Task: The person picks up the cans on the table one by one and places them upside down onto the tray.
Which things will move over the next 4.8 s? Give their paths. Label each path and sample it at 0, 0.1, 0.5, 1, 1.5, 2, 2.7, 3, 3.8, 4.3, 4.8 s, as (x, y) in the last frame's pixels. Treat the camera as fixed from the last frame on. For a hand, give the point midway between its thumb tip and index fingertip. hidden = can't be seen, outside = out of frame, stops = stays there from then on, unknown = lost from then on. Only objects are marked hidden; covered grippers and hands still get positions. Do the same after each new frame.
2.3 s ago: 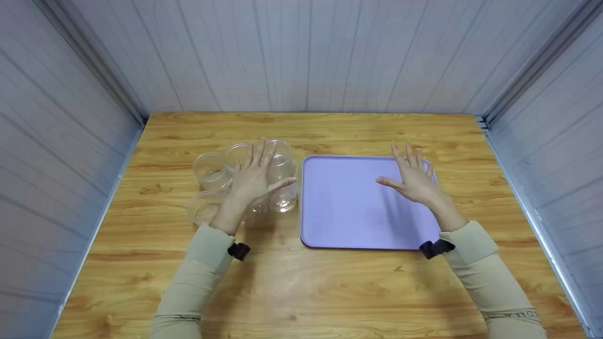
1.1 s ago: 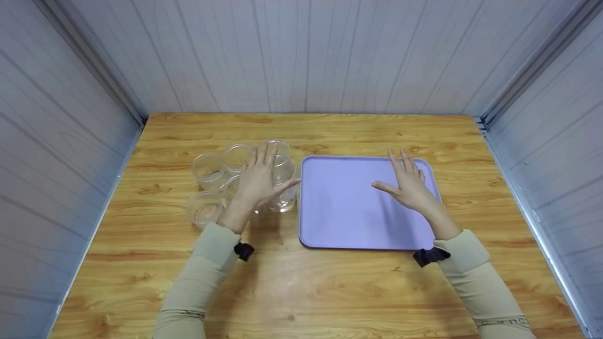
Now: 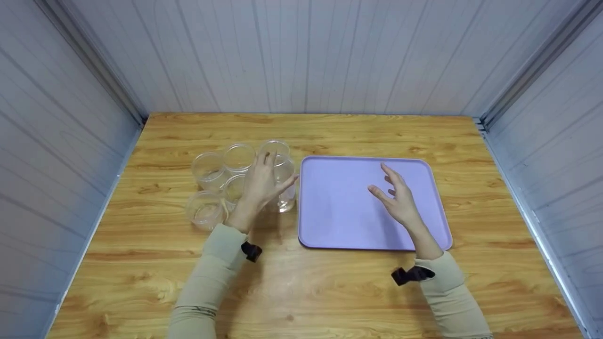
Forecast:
tall clear plastic jar: (281, 184) (281, 184) (282, 181) (284, 178) (298, 183) (310, 192) (320, 201) (322, 202) (329, 196) (340, 189) (359, 181)
left hand: (283, 161) (282, 162) (281, 162) (277, 159) (273, 168) (272, 180) (276, 190) (279, 191) (282, 188) (272, 186) (259, 184)
right hand: (373, 174) (372, 175) (367, 179) (362, 181) (359, 182) (354, 182) (352, 184) (352, 186) (361, 181) (371, 174) (380, 163)

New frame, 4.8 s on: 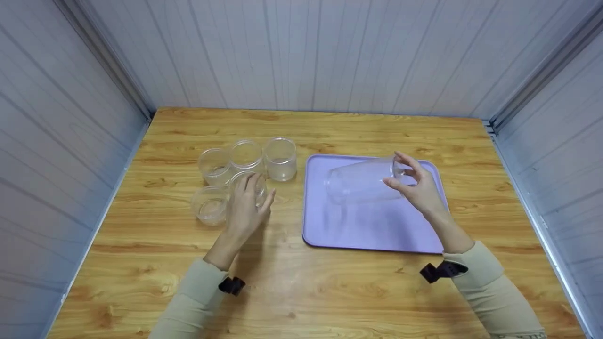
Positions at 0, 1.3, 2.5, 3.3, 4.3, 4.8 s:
tall clear plastic jar: (366, 181) (404, 171) (427, 164) stops
right hand: (388, 164) (409, 148) (430, 140) (427, 142) (428, 139) (426, 134)

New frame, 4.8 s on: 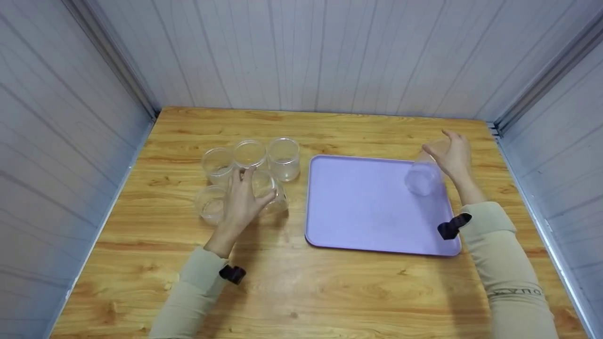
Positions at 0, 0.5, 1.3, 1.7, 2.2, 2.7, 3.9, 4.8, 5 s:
square clear jar with label: (262, 191) (270, 186) (290, 182) (301, 182) (312, 186) (321, 191) (335, 198) (334, 193) (335, 192)
left hand: (263, 177) (266, 176) (274, 170) (280, 171) (286, 175) (293, 179) (303, 185) (299, 185) (296, 186)
right hand: (430, 136) (422, 133) (398, 143) (386, 152) (369, 165) (359, 176) (349, 190) (349, 186) (350, 185)

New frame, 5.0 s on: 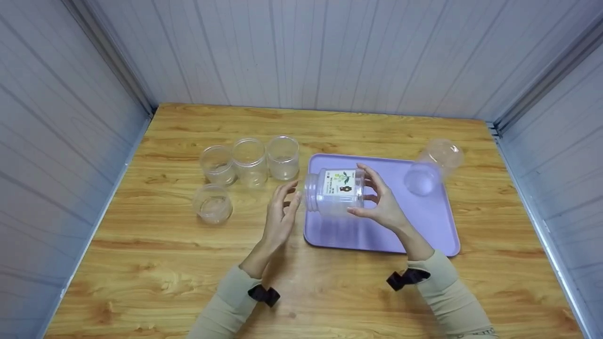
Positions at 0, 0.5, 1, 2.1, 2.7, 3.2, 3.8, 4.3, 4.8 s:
square clear jar with label: (335, 192) (346, 189) (359, 181) (373, 173) (377, 170) stops
left hand: (295, 186) (284, 190) (265, 191) (231, 189) (218, 186) stops
right hand: (350, 185) (354, 180) (359, 174) (370, 162) (373, 158) (372, 157) stops

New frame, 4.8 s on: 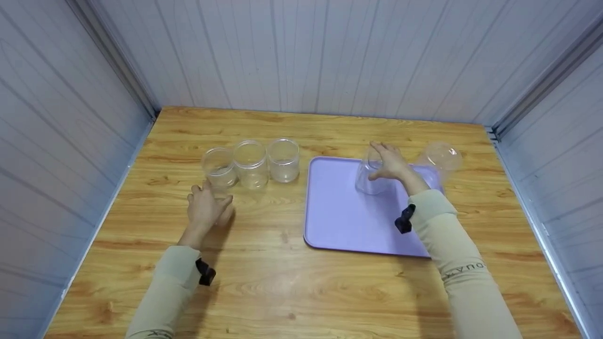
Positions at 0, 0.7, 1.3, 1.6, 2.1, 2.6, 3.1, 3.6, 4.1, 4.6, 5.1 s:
short clear plastic jar: (216, 205) (223, 200) (243, 193) (255, 191) (280, 191) (297, 191) (311, 190) (317, 192) (318, 192) (319, 191) (321, 186)
left hand: (218, 188) (224, 183) (241, 174) (251, 172) (269, 175) (282, 176) (294, 176) (299, 178) (302, 177) (301, 177) (299, 172)
right hand: (368, 158) (367, 156) (361, 148) (363, 149) (358, 159) (349, 168) (339, 176) (330, 183) (328, 186) (326, 185) (328, 180)

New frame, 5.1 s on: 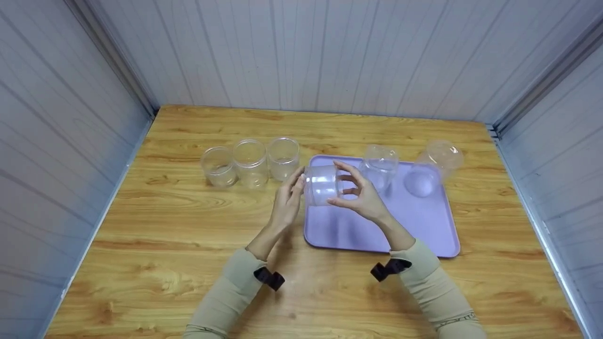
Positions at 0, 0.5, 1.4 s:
short clear plastic jar: (322, 186) (327, 178) (332, 171)
left hand: (300, 171) (296, 162) (290, 149)
right hand: (329, 179) (328, 172) (322, 167)

